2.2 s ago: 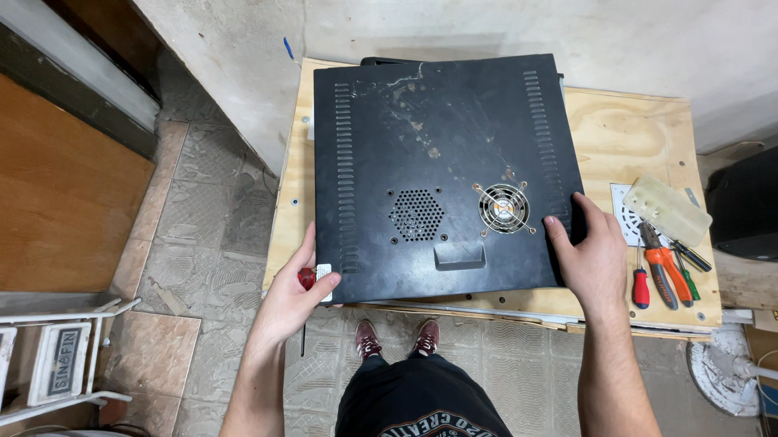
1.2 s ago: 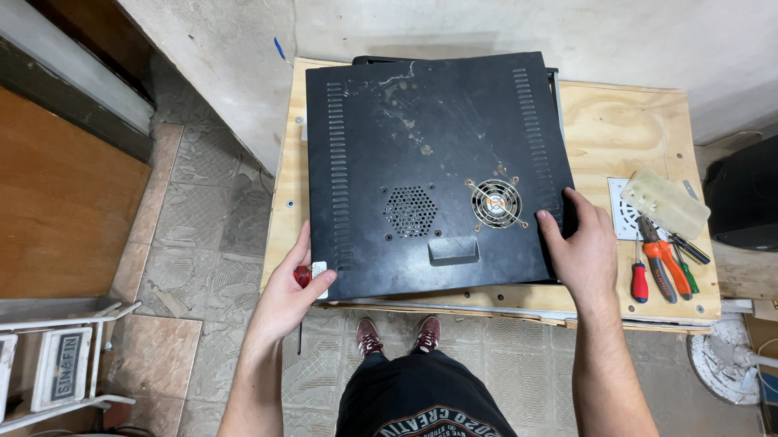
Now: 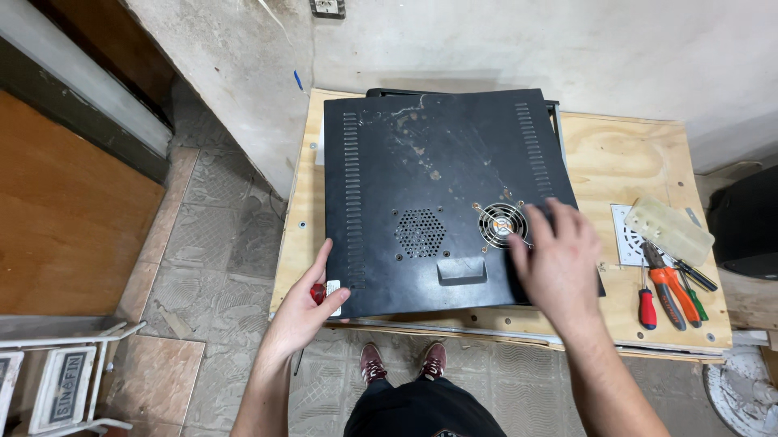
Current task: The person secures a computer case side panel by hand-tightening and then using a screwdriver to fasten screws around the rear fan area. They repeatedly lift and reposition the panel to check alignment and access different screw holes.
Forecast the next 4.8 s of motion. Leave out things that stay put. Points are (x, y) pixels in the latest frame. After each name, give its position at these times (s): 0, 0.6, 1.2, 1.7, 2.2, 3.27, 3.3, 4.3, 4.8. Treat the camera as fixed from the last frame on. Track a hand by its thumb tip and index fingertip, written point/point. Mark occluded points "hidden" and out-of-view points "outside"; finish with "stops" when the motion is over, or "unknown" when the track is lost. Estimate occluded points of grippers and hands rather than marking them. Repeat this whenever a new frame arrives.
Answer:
black computer case side panel: (447, 202) (450, 201) (451, 203) (450, 200) (446, 197) (424, 182) (422, 182) (420, 190) (421, 191)
long screwdriver with translucent red handle: (314, 308) (288, 282) (329, 225) (370, 168) (433, 193) (412, 192) stops
left hand: (347, 290)/(330, 239) (347, 258)/(328, 219) (417, 189)/(423, 159) (413, 203)/(404, 180) (408, 233)/(424, 222) (379, 231)/(389, 222) (376, 231)/(388, 222) (377, 236)/(393, 227) (377, 235)/(393, 228)
right hand: (510, 237)/(528, 207) (398, 279)/(414, 234) (395, 279)/(414, 236) (393, 281)/(413, 237) (389, 282)/(413, 239) (671, 268)/(671, 252) (662, 268)/(662, 252) (583, 272)/(577, 271) (588, 272)/(583, 272)

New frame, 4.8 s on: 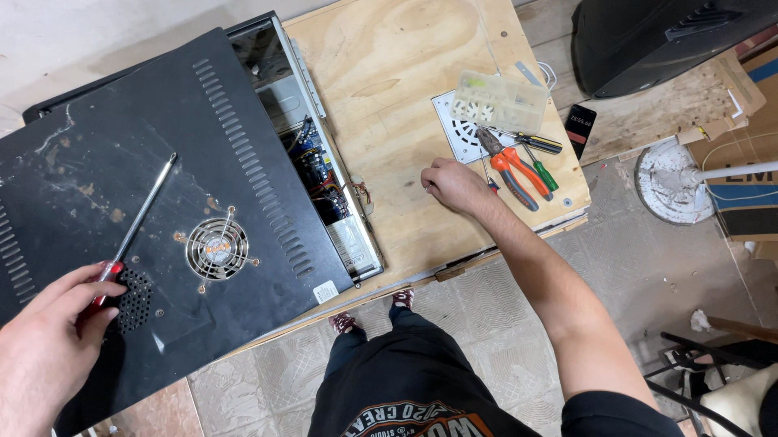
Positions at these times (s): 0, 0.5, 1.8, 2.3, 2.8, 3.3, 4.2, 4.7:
black computer case side panel: (146, 221) (149, 222) (143, 232) (146, 237) (146, 234) (146, 237) (151, 236) (152, 233)
long screwdriver with translucent red handle: (129, 239) (133, 239) (139, 226) (146, 232) (149, 229) (150, 231) (156, 226) (158, 225)
small silver screw: hidden hidden hidden hidden hidden (173, 329) (159, 316) (151, 309)
left hand: (106, 308)/(120, 291) (109, 310)/(125, 295) (134, 294)/(138, 279) (146, 295)/(152, 273) (150, 294)/(156, 271) (150, 296)/(156, 273) (160, 292)/(163, 265) (163, 289)/(166, 261)
right hand: (432, 186)/(430, 188) (434, 190)/(431, 185) (263, 249)/(247, 251) (172, 341)/(163, 338) (153, 324)/(144, 319) (182, 327)/(182, 324) (185, 309)/(178, 310) (163, 309)/(161, 304)

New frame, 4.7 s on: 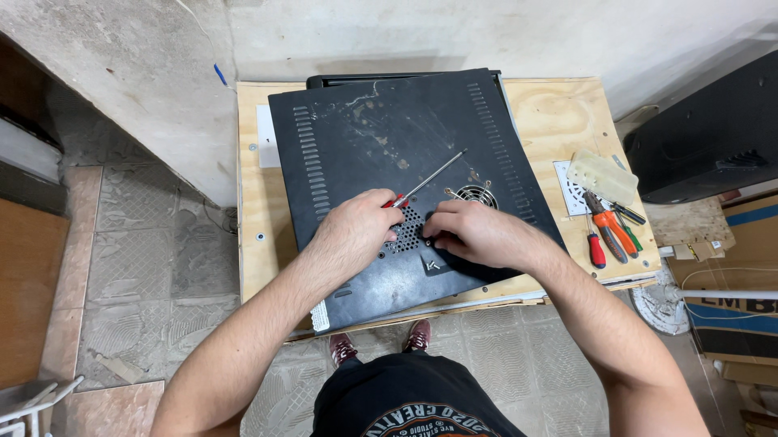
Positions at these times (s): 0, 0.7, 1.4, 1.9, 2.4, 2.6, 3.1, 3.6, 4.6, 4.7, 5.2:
small silver screw: hidden hidden hidden hidden hidden (429, 265) (422, 207) (416, 204) stops
right hand: (436, 243)/(435, 239) (435, 248)/(433, 244) (438, 246)/(435, 243) (433, 246)/(434, 244) (428, 252)/(433, 242) (432, 273)/(432, 266) (428, 211)/(426, 205) (424, 205)/(421, 201) stops

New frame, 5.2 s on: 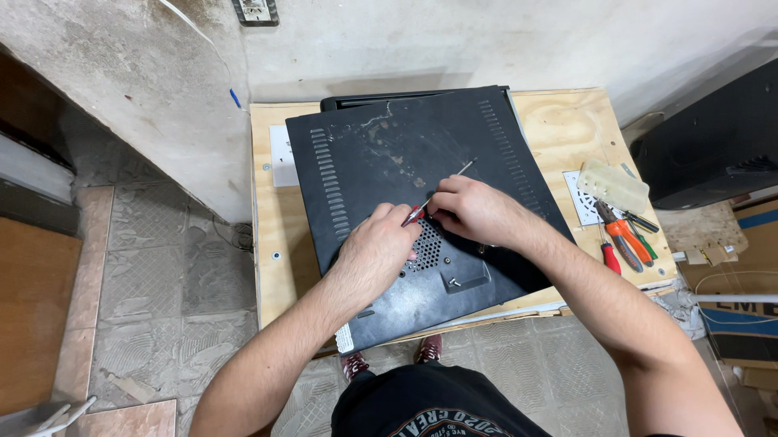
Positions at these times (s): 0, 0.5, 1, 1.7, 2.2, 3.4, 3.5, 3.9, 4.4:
small silver screw: (453, 283) (453, 283) (453, 283) (455, 283) (450, 287) (400, 276) stops
left hand: (426, 258)/(415, 239) (430, 259)/(415, 243) (424, 258)/(413, 242) (415, 258)/(416, 234) (409, 264)/(413, 232) (409, 255)/(414, 236) (409, 255)/(413, 238) (410, 257)/(414, 236) (417, 257)/(418, 235)
right hand: (439, 219)/(440, 214) (437, 220)/(439, 215) (437, 220)/(442, 215) (463, 279)/(462, 273) (462, 290)/(460, 285) (407, 278)/(405, 276) stops

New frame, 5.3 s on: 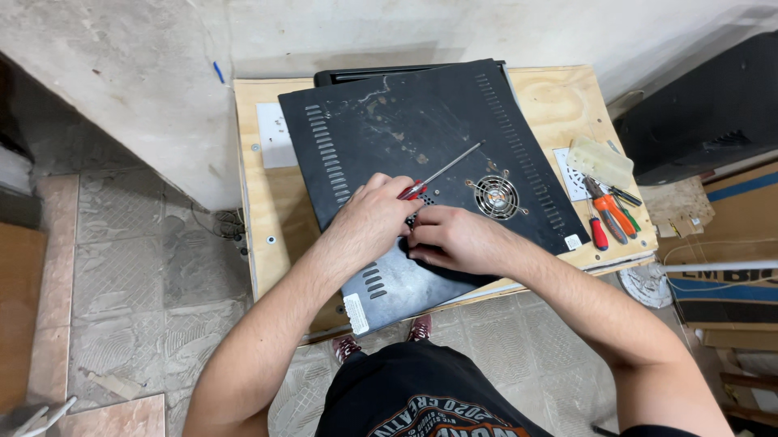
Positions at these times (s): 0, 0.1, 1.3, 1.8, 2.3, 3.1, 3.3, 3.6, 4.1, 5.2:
black computer case side panel: (425, 186) (423, 185) (430, 185) (430, 186) (429, 186) (430, 189) (432, 189) (438, 191) stops
long screwdriver with translucent red handle: (436, 174) (437, 173) (425, 164) (424, 166) (422, 166) (418, 170) (424, 170) (433, 168) (431, 176) (447, 125)
left hand: (431, 236)/(425, 207) (422, 236)/(421, 207) (407, 233)/(398, 189) (408, 234)/(395, 192) (410, 234)/(397, 188) (409, 236)/(403, 183) (410, 236)/(411, 180) (411, 238)/(410, 181) (417, 239)/(415, 156) (415, 237)/(414, 193)
right hand: (412, 254)/(416, 248) (428, 247)/(433, 243) (408, 213)/(403, 209) (403, 214)/(403, 210) (403, 212)/(403, 207) (418, 181)/(409, 161) (420, 173)/(414, 160) (417, 189)/(414, 180) (415, 188)/(411, 184) (428, 136)/(417, 107)

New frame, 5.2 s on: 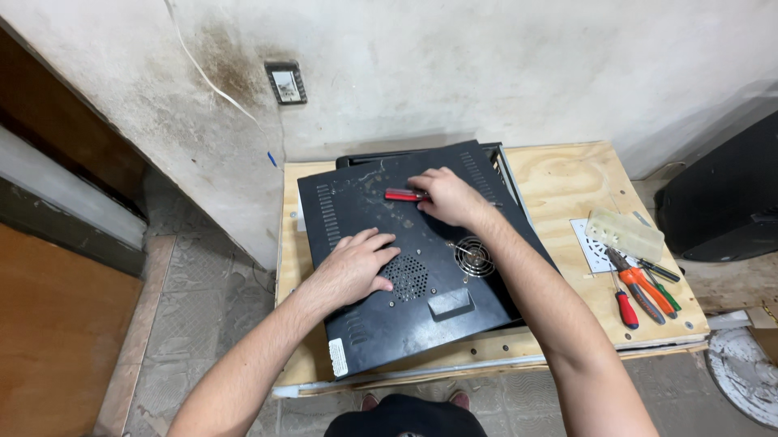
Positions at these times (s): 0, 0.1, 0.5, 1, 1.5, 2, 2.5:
right hand: (419, 206)/(410, 182) (423, 203)/(415, 186) (428, 186)/(425, 167) (423, 198)/(418, 180) (423, 201)/(417, 184) (425, 202)/(414, 181) (416, 210)/(423, 179)

